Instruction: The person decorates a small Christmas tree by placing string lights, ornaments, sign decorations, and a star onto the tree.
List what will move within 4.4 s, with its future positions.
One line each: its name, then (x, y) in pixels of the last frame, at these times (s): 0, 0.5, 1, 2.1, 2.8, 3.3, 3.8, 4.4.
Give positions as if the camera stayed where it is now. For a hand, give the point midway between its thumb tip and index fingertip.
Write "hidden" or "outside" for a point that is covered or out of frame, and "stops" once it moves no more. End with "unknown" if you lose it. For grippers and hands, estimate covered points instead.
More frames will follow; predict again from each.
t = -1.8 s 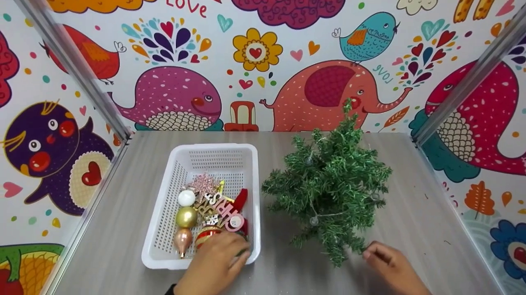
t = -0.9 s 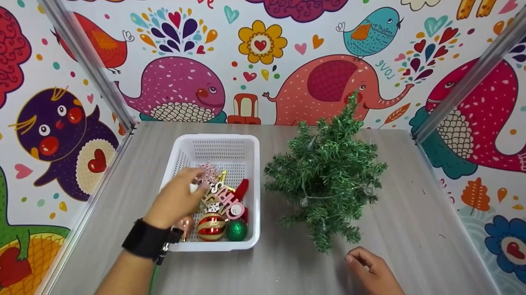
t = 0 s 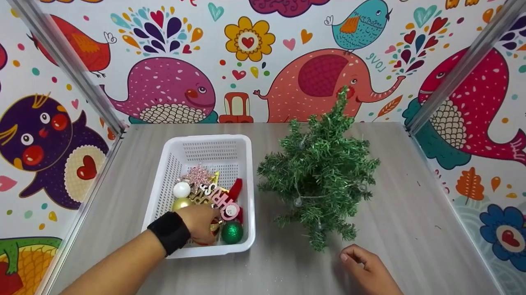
red and gold striped ball ornament: (210, 232) (214, 209) (242, 231) (285, 281) (293, 254) (298, 237) (299, 247) (287, 241)
left hand: (214, 236) (223, 217) (257, 228) (302, 281) (304, 233) (306, 211) (308, 222) (278, 214)
right hand: (341, 261) (335, 263) (329, 267) (295, 269) (309, 237) (322, 220) (314, 228) (320, 238)

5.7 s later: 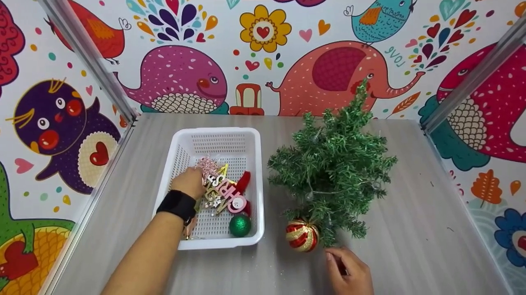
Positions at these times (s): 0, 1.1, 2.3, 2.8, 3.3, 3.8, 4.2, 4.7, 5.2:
white ball ornament: hidden (286, 228) (315, 253) (338, 254) (350, 231) (356, 212) (345, 225) (342, 222) (342, 222)
left hand: (200, 185) (298, 233) (325, 261) (341, 246) (347, 221) (344, 184) (344, 192) (336, 192) (233, 131)
right hand: (326, 258) (336, 244) (336, 241) (343, 249) (365, 224) (360, 189) (355, 196) (360, 197) (377, 222)

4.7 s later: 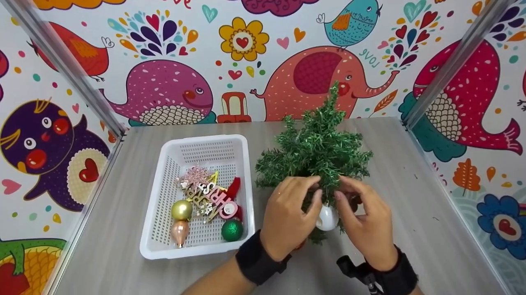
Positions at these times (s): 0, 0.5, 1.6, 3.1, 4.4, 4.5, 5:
pink glitter snowflake ornament: (197, 176) hidden (203, 165) (306, 231) (333, 278) (334, 272) hidden
left hand: (317, 188) (218, 138) (205, 167) (318, 239) (354, 264) (364, 253) (360, 218)
right hand: (341, 191) (361, 215) (351, 229) (328, 237) (356, 259) (366, 249) (370, 217)

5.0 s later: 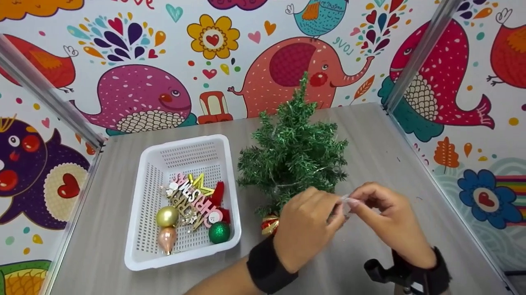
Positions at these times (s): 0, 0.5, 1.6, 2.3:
left hand: (340, 207) (312, 195) (272, 201) (273, 235)
right hand: (350, 205) (329, 189) (337, 198) (321, 195)

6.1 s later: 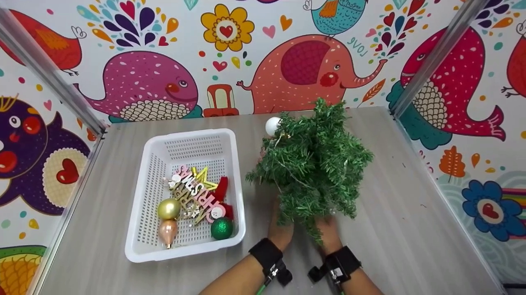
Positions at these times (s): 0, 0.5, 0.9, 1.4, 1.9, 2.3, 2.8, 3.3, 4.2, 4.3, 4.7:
gold ball ornament: (169, 209) (169, 209) (169, 209) hidden hidden hidden (207, 195) (261, 233) (300, 257) (291, 259) (300, 233)

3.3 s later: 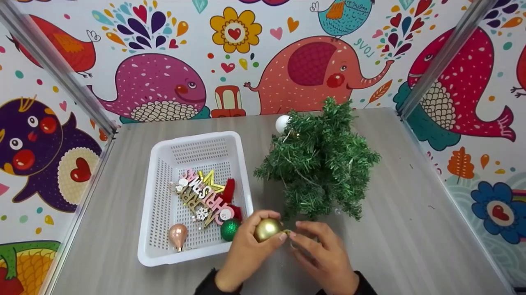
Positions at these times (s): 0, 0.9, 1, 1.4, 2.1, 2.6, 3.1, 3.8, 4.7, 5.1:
gold ball ornament: (268, 230) (306, 255) (297, 257) (306, 231) (307, 223) (303, 224) stops
green glitter ball ornament: (229, 230) (229, 230) (229, 230) (229, 230) (229, 230) (229, 230) (229, 230) (233, 228) (230, 220) (257, 229)
left hand: (283, 229) (301, 245) (302, 243) (306, 224) (306, 207) (307, 214) (251, 200) (236, 237) (237, 228) (273, 234)
right hand: (294, 245) (300, 243) (303, 241) (317, 223) (320, 209) (323, 215) (351, 224) (365, 225) (358, 230) (336, 232)

